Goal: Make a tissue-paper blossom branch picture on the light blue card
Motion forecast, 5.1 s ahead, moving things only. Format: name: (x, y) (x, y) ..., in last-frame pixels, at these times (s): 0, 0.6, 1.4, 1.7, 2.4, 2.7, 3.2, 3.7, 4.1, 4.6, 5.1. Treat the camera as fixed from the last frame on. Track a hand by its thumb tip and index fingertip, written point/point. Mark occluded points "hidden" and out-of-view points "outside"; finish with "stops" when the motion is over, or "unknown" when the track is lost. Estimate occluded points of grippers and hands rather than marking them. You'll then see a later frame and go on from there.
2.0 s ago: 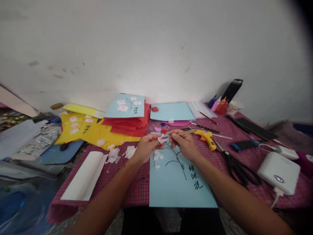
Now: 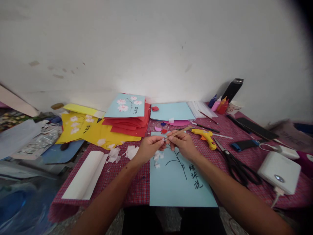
small pale pink tissue square: (164, 140) (157, 137) hidden hidden hidden hidden hidden hidden hidden hidden hidden
left hand: (165, 141)/(167, 141) (158, 137)/(158, 134) (146, 130)/(147, 126) (134, 146)/(136, 145) (134, 160)/(137, 156) (135, 156)/(134, 159) (134, 152)/(133, 159) (131, 150)/(133, 152) (132, 149)/(132, 152) (133, 148)/(134, 150) (134, 147)/(136, 150)
right hand: (170, 137)/(168, 137) (176, 129)/(174, 135) (173, 131)/(173, 137) (174, 132)/(173, 138) (172, 134)/(172, 141) (171, 133)/(172, 140) (171, 134)/(172, 140) (172, 134)/(172, 138) stops

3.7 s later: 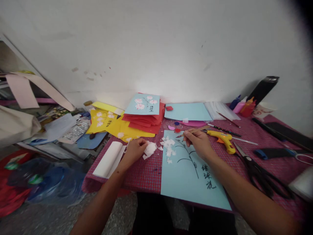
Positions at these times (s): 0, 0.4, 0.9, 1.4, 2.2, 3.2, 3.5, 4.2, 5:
thin wooden-handled craft tool: (192, 132) (193, 132) (193, 132) (193, 132) (193, 131) (194, 139) (194, 139) (197, 136) (194, 136)
small pale pink tissue square: hidden hidden hidden (148, 141) (154, 143) (177, 136) (177, 137) (172, 134) (173, 136)
left hand: (146, 143)/(148, 146) (147, 143)/(146, 145) (148, 142)/(148, 144) (149, 141)/(151, 144) (155, 142)/(158, 146) (177, 138)/(179, 140) (177, 138)/(177, 139) (173, 133)/(174, 135) (173, 132)/(175, 134)
right hand: (186, 132)/(185, 136) (186, 132)/(185, 136) (185, 131)/(185, 136) (186, 131)/(185, 136) (187, 131)/(185, 133) (182, 137)/(184, 136) (182, 137)/(185, 136) (190, 131)/(181, 130) (185, 133)/(179, 135)

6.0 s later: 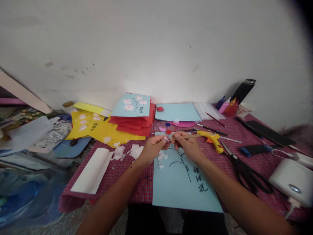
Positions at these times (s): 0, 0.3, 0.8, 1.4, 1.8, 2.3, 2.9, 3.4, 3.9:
small pale pink tissue square: (167, 138) (168, 140) (170, 141) (170, 141) (171, 142) (170, 141) (160, 135) hidden hidden
left hand: (168, 140)/(171, 138) (169, 140)/(172, 140) (170, 143)/(174, 142) (171, 144)/(175, 144) (171, 145)/(175, 144) (171, 145)/(175, 144) (159, 136)/(161, 132) (162, 140)/(165, 135) (137, 149)/(140, 149)
right hand: (176, 135)/(173, 139) (175, 137)/(172, 137) (174, 137)/(172, 137) (174, 139)/(173, 139) (174, 138)/(173, 142) (174, 137)/(174, 143) (182, 130)/(181, 136) (181, 130)/(181, 136) (179, 132)/(179, 138)

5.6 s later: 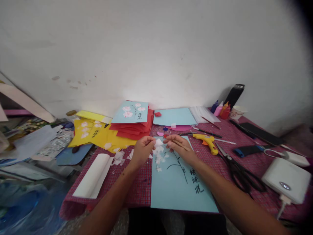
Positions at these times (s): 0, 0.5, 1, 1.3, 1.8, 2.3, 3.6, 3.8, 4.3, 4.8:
small pale pink tissue square: (158, 142) (165, 144) (164, 144) (165, 144) (159, 139) (156, 137) (164, 148) (166, 145) (163, 143) (164, 143)
small pale pink tissue square: hidden hidden hidden hidden (165, 146) (163, 165) stops
left hand: (155, 141)/(155, 141) (166, 147)/(167, 142) (165, 148)/(164, 147) (165, 147)/(163, 148) (160, 141)/(160, 144) (157, 140)/(157, 143) (167, 151)/(162, 154) (166, 148)/(166, 151) (161, 143)/(162, 148) (161, 143)/(162, 146)
right hand: (170, 143)/(168, 140) (169, 145)/(170, 143) (169, 145)/(170, 143) (167, 145)/(170, 144) (168, 145)/(171, 143) (167, 154)/(170, 152) (166, 148)/(170, 145) stops

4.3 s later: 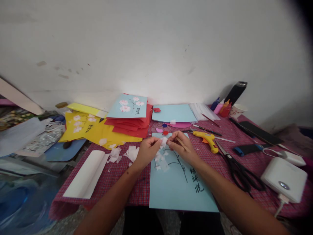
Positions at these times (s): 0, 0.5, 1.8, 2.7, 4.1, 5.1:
thin wooden-handled craft tool: (179, 143) (179, 143) (182, 135) (181, 135) (180, 134) (184, 136)
left hand: (162, 140)/(162, 146) (161, 140)/(162, 144) (163, 145)/(164, 142) (164, 142)/(164, 142) (166, 144)/(166, 143) (165, 162)/(170, 161)
right hand: (169, 143)/(172, 141) (169, 145)/(172, 141) (172, 136)/(170, 140) (173, 138)/(172, 136) (171, 137)/(170, 140) (177, 133)/(173, 134)

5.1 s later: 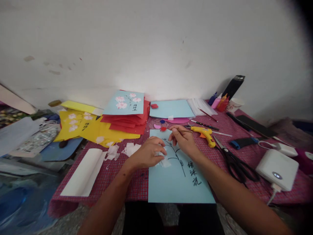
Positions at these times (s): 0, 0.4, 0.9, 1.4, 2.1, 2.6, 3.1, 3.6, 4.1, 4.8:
small pale pink tissue square: (165, 162) (165, 162) (165, 162) (168, 161) (169, 149) (157, 136) (159, 137) (161, 139) (163, 139) (164, 139)
left hand: (163, 157)/(168, 156) (160, 163)/(170, 162) (165, 157)/(169, 159) (163, 159)/(170, 156) (164, 148)/(164, 150) (158, 137)/(153, 138) (159, 140)/(156, 138) (160, 138)/(159, 137) (161, 138)/(161, 138) (162, 139)/(163, 141)
right hand: (174, 129)/(170, 130) (175, 128)/(171, 130) (175, 128)/(172, 129) (174, 130)/(172, 130) (181, 124)/(174, 123) (172, 133)/(171, 132) (170, 134)/(168, 134) (169, 135)/(166, 134) (170, 136)/(169, 135) (169, 136)/(167, 136)

